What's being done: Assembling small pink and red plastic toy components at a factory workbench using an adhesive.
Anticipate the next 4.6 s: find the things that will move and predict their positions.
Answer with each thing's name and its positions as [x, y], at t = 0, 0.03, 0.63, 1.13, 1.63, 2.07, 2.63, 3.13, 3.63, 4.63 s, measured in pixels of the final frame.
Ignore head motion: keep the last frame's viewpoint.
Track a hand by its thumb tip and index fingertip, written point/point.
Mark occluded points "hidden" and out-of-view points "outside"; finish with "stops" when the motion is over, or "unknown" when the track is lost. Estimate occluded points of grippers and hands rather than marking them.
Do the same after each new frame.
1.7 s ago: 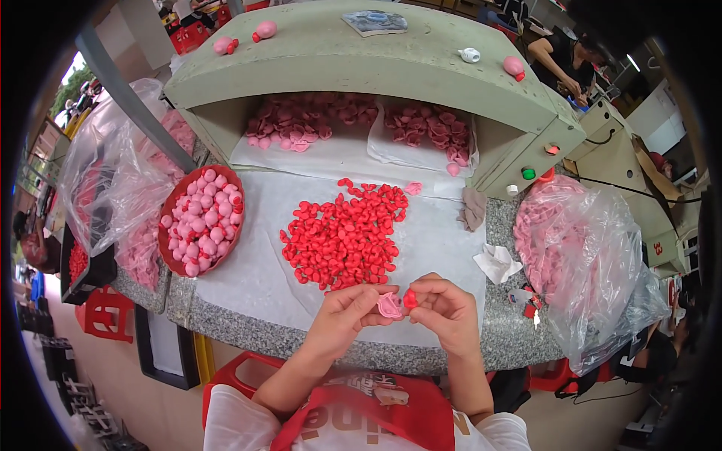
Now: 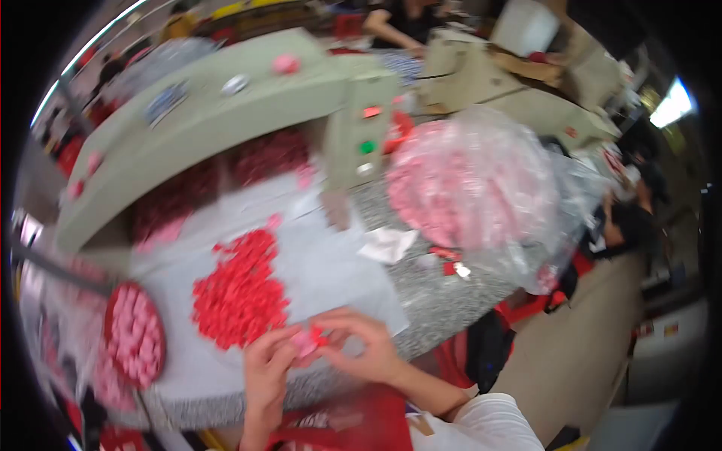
pink toy shell half: [303, 343] [309, 343] [294, 352] [296, 342] hidden hidden hidden [300, 347] [293, 356] [295, 340]
red plastic toy feet: [319, 335] [326, 336] [308, 354] [306, 347] [301, 341] [298, 337] [304, 344] [311, 351] [303, 358] [305, 341]
left hand: [282, 342]/[285, 325] [290, 342]/[293, 323] [294, 362]/[287, 329] [294, 350]/[296, 329] [289, 344]/[290, 340] [286, 325]/[286, 324] [293, 350]/[295, 347] [298, 354]/[298, 334] [291, 360]/[290, 341] [283, 343]/[295, 328]
right hand: [314, 352]/[306, 327] [323, 350]/[318, 324] [313, 362]/[304, 342] [309, 358]/[303, 336] [301, 357]/[301, 338] [303, 353]/[304, 337] [303, 367]/[303, 347] [313, 355]/[304, 340] [302, 356]/[294, 347] [311, 348]/[304, 320]

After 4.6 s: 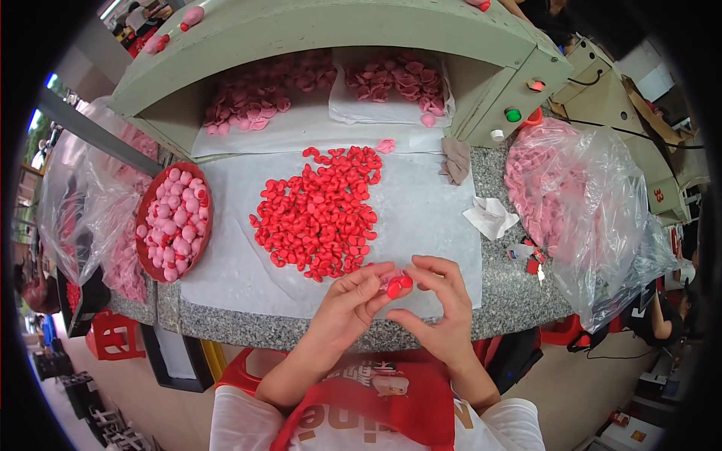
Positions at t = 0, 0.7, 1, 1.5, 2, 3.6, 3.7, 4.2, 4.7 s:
pink toy shell half: [388, 281] [392, 290] [391, 290] [393, 290] [392, 304] [388, 283] [393, 280] stops
red plastic toy feet: [398, 286] [402, 284] [401, 285] [404, 284] [403, 302] [399, 277] [403, 274] [400, 287] [394, 291]
left hand: [375, 279]/[392, 267] [386, 299]/[391, 278] [387, 297]/[391, 279] [395, 298]/[396, 273] [389, 311]/[392, 299] [377, 280]/[384, 282] [379, 274]/[387, 276] [380, 275]/[394, 255] [370, 285]/[392, 254]
right hand: [403, 297]/[414, 264] [390, 303]/[401, 285] [391, 300]/[400, 287] [391, 322]/[403, 279] [391, 326]/[395, 286] [399, 293]/[404, 279] [400, 289]/[405, 277] [476, 280]/[495, 268] [505, 250]/[515, 244]

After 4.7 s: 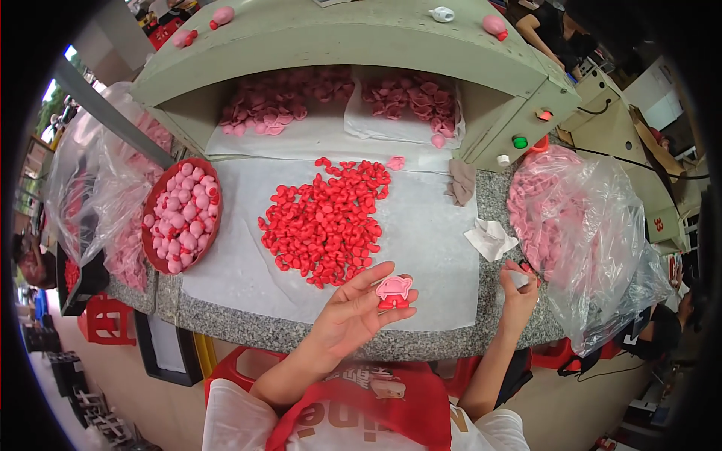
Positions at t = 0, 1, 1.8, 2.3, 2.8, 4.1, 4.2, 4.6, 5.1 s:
pink toy shell half: [394, 286] [376, 297] [378, 297] [378, 296] [380, 296] [380, 299] [378, 299] stops
red plastic toy feet: [394, 302] [369, 310] [369, 309] [369, 308] [370, 308] [371, 312] [370, 312] [368, 311] [365, 310]
small glue bottle: [520, 277] [426, 362] [422, 358] [424, 355] [425, 355] [435, 351] [437, 350] [441, 350] [445, 352]
left hand: [372, 295]/[394, 267] [351, 291]/[378, 275] [352, 294]/[378, 275] [353, 292]/[380, 276] [354, 291]/[382, 278] [355, 292]/[381, 277] [354, 292]/[380, 277] [351, 293]/[377, 275] [344, 290]/[375, 275]
right hand: [502, 272]/[512, 266] [400, 356]/[421, 337] [396, 350]/[414, 332] [398, 347]/[415, 329] [405, 344]/[418, 333] [409, 342]/[428, 326] [413, 340]/[432, 326] [418, 340]/[436, 327] [428, 340]/[439, 330]

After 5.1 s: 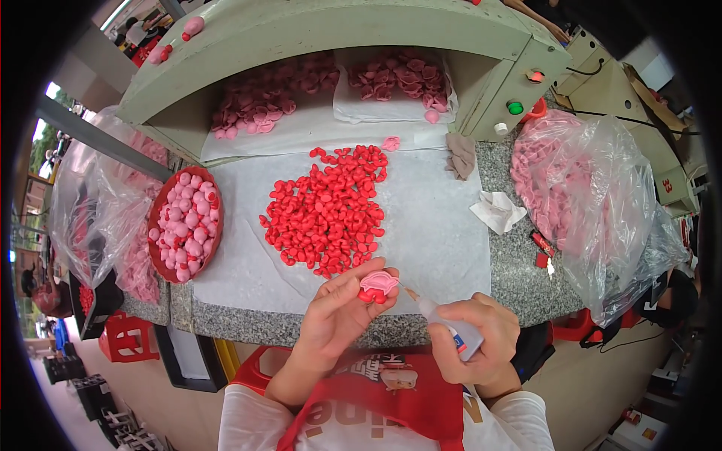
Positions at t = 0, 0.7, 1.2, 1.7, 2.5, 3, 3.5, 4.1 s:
small glue bottle: [456, 333] [452, 334] [444, 336] [441, 340] [444, 348] [441, 346] [446, 344] [452, 342]
right hand: [438, 321]/[448, 310] [431, 324]/[445, 311] [425, 325]/[438, 312] [421, 330]/[432, 317] [422, 340]/[436, 323] [418, 338]/[433, 321] unknown

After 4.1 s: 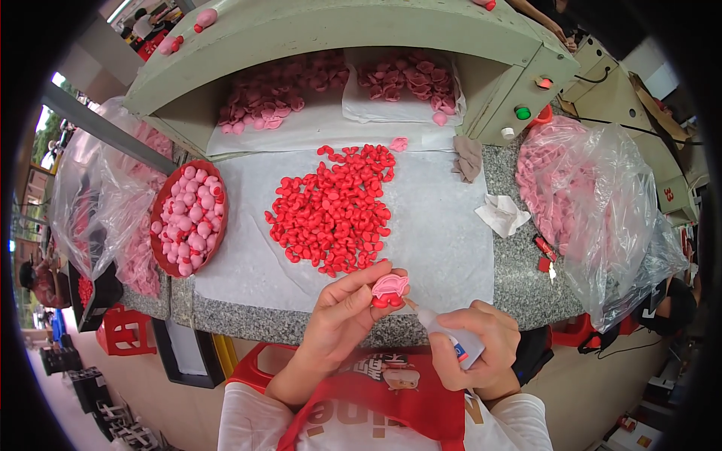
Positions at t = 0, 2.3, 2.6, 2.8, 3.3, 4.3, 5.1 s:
pink toy shell half: [390, 286] hidden hidden [390, 287] hidden hidden [376, 282]
small glue bottle: [457, 342] [440, 347] [455, 342] [466, 339] [469, 333] [469, 331] [482, 309]
right hand: [440, 332]/[449, 319] [422, 339]/[432, 324] unknown

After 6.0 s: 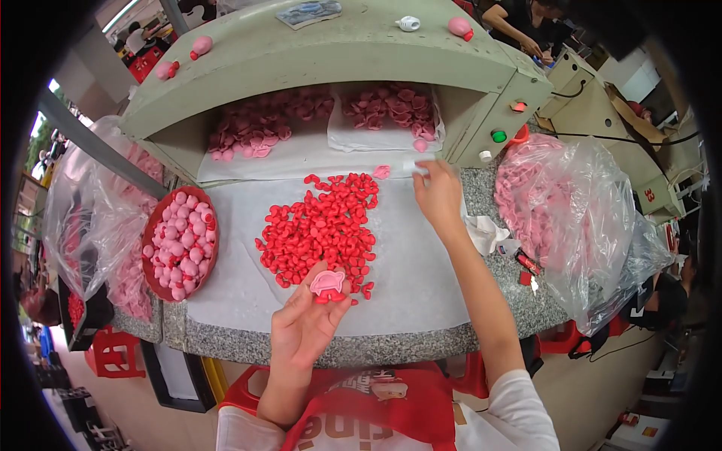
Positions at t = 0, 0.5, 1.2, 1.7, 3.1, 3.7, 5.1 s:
pink toy shell half: [327, 282] [328, 289] [361, 283] [351, 284] [375, 282] hidden hidden
red plastic toy feet: [331, 297] [330, 301] [364, 298] [353, 298] hidden [376, 284] [380, 313]
pink toy shell half: [421, 145] [394, 225] [399, 277] [413, 254] [364, 294] [358, 290] [370, 319]
left hand: [300, 289]/[321, 261] [304, 294]/[319, 270] [341, 288]/[357, 264] [330, 288]/[347, 266] [364, 308]/[362, 274] [351, 296]/[356, 268] [378, 333]/[368, 304]
right hand: [417, 170]/[422, 164] [408, 213]/[392, 209] [413, 287]/[399, 261] [434, 265]/[421, 256] [379, 306]/[387, 279] [377, 304]/[387, 271] [377, 329]/[384, 303]

